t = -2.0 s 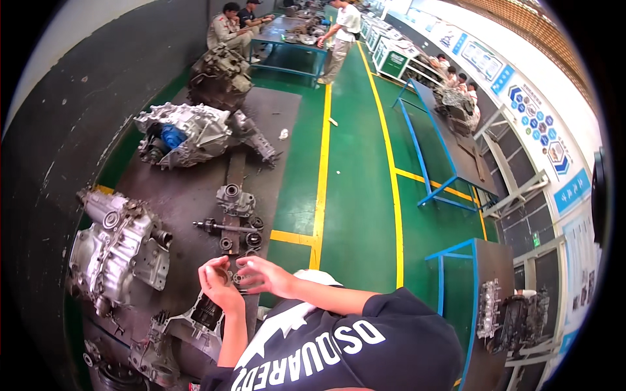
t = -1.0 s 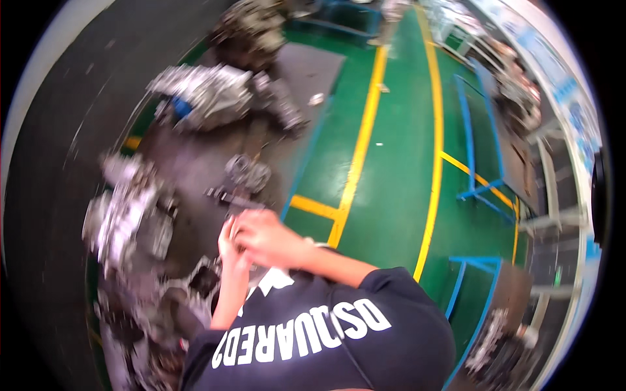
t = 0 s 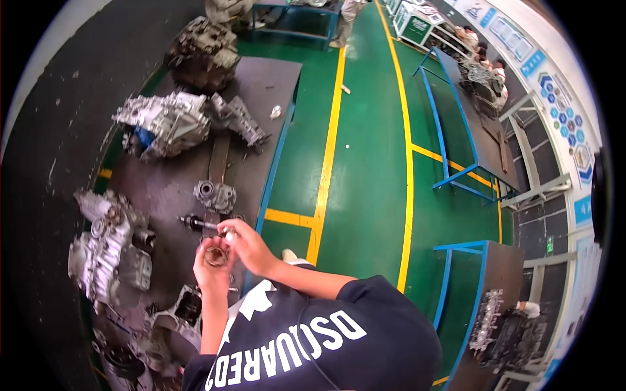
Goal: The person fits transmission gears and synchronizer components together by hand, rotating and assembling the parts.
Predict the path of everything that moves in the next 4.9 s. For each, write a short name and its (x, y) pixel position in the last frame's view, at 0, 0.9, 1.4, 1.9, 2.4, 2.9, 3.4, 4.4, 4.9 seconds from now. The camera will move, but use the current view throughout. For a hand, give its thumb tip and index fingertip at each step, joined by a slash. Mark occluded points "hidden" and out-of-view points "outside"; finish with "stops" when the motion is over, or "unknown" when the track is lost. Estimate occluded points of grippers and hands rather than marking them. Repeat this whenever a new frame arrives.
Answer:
brass synchronizer rings: (215, 256) (239, 258) (235, 254) (231, 250) (238, 255) (236, 258) (233, 261) (227, 279) (220, 274)
left hand: (203, 247)/(209, 241) (240, 261)/(238, 244) (239, 267)/(244, 247) (223, 262)/(218, 260) (236, 266)/(234, 256) (206, 258)/(216, 247) (230, 263)/(226, 247) (213, 261)/(219, 260) (206, 260)/(217, 255)
right hand: (229, 237)/(222, 231) (245, 237)/(230, 245) (229, 248)/(217, 255) (240, 238)/(229, 243) (241, 237)/(229, 242) (213, 276)/(202, 268) (233, 244)/(217, 252) (223, 290)/(200, 277) (226, 284)/(205, 262)

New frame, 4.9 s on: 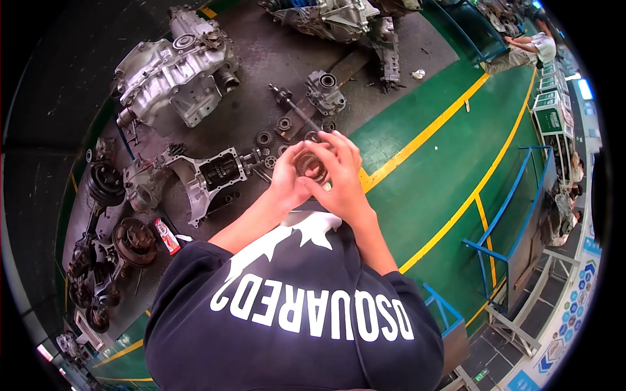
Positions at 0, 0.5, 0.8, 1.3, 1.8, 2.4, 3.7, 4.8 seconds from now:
brass synchronizer rings: (310, 166) (326, 175) (335, 173) (321, 172) (286, 160) (266, 165) (278, 145) (276, 141)
left hand: (302, 142)/(322, 147) (306, 148)/(331, 151) (334, 175)/(344, 151) (309, 146)/(333, 156) (286, 142)/(309, 140) (266, 157)/(290, 163) (142, 240)/(234, 235) (118, 290)/(145, 329)
right hand: (307, 179)/(311, 144) (343, 157)/(321, 148) (344, 157)/(324, 150) (342, 157)/(324, 145) (333, 152)/(325, 133) (270, 167)/(271, 153) (283, 156)/(274, 144) (350, 159)/(347, 155)

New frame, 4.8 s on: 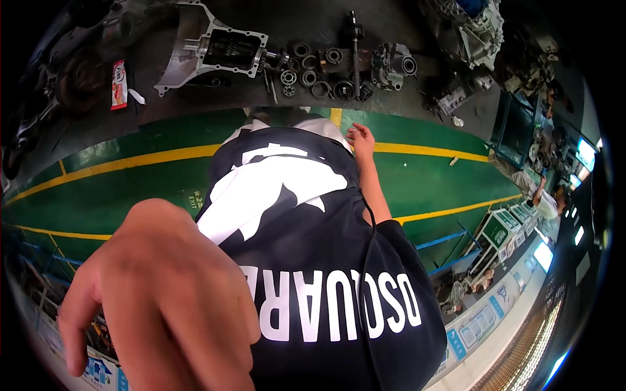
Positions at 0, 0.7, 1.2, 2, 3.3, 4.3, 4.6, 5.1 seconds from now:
dark splined steel gear: (364, 93) (365, 92) (365, 98) (376, 102) (433, 134) (397, 156) (384, 158) (371, 175)
left hand: (94, 381)/outside (388, 106)/(408, 112) (273, 98)/(278, 101) (275, 118)/(271, 118) (422, 148)/(425, 97) (391, 165)/(409, 117) (379, 169)/(397, 120) (365, 187)/(390, 144)
right hand: (354, 130)/(354, 124) (354, 98)/(366, 84) (354, 102)/(365, 89) (365, 101)/(365, 94) (436, 105)/(418, 82) (407, 109)/(379, 92) (398, 115)/(369, 97) (395, 141)/(371, 121)

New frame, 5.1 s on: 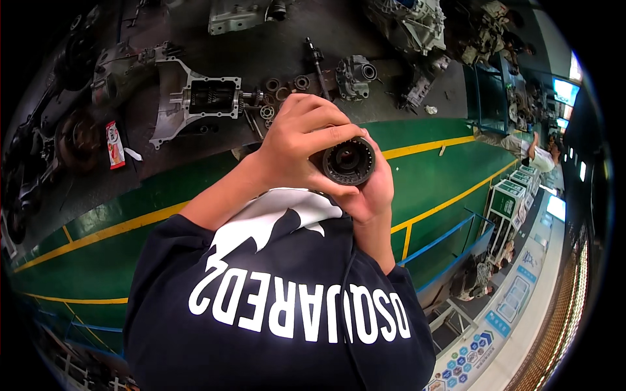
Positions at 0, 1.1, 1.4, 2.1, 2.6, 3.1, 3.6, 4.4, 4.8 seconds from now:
dark splined steel gear: (348, 160) (380, 161) (382, 166) (340, 140) (340, 142) (342, 147) (367, 150) (378, 159) (385, 161)
left hand: (351, 179)/(358, 135) (364, 130)/(388, 137) (363, 133)/(389, 147) (322, 101)/(360, 119) (329, 108)/(359, 129) (334, 112)/(363, 133) (358, 119)/(384, 136) (369, 132)/(391, 147) (380, 127)/(402, 146)
right hand: (367, 135)/(341, 125) (381, 181)/(400, 146) (382, 181)/(394, 152) (336, 157)/(351, 123) (328, 155)/(355, 123) (333, 165)/(363, 125) (359, 165)/(393, 135) (367, 172)/(403, 146) (374, 176)/(413, 147)

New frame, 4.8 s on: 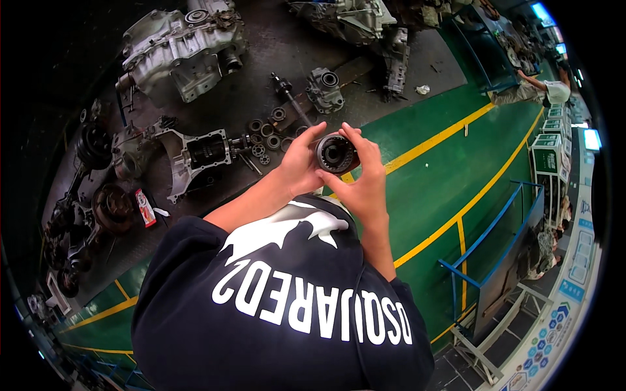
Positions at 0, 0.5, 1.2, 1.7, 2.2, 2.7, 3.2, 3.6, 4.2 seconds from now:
dark splined steel gear: (335, 153) (335, 151) (353, 152) (363, 153) (308, 147) (331, 147) (278, 133) (331, 150) (280, 118)
left hand: (323, 124)/(355, 132) (320, 115)/(362, 123) (359, 156)/(367, 110) (347, 159)/(352, 113) (281, 105)/(334, 104) (310, 156)/(316, 118) (269, 124)/(292, 113) (287, 141)/(278, 121) (243, 241)/(245, 241)
right hand: (328, 171)/(347, 126) (326, 168)/(347, 126) (378, 129)/(342, 109) (386, 137)/(362, 116) (347, 143)/(334, 104) (364, 132)/(339, 113) (322, 128)/(301, 119) (328, 138)/(325, 138) (284, 136)/(280, 126)

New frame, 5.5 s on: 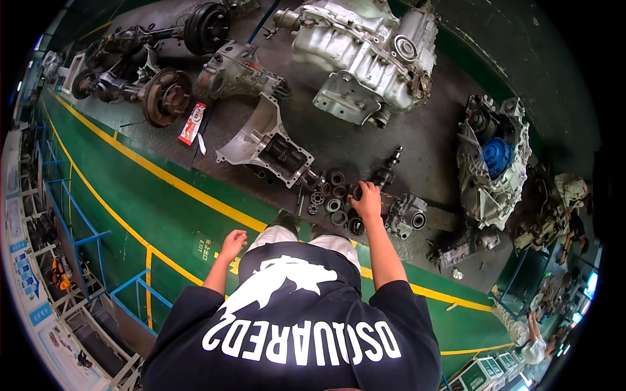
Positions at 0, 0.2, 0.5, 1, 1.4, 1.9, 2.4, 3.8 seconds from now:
dark splined steel gear: (360, 192) (358, 190) (357, 193) (356, 199) (353, 205) (360, 220) (360, 215) (353, 229)
toothed synchronizer hub gear: hidden hidden hidden (354, 194) (354, 202) (351, 222) (358, 223) (342, 251)
left hand: (244, 235)/(246, 233) (243, 237)/(244, 235) (245, 241)/(247, 239) (248, 236)/(249, 233) (283, 205)/(284, 201) (345, 200)/(367, 202) (348, 207)/(356, 201) (333, 213)/(343, 212)
right hand: (354, 199)/(361, 181) (351, 197)/(361, 181) (351, 197)/(357, 182) (365, 191)/(359, 185) (366, 198)/(359, 187) (344, 228)/(364, 185) (351, 225)/(374, 195) (342, 253)/(375, 245)

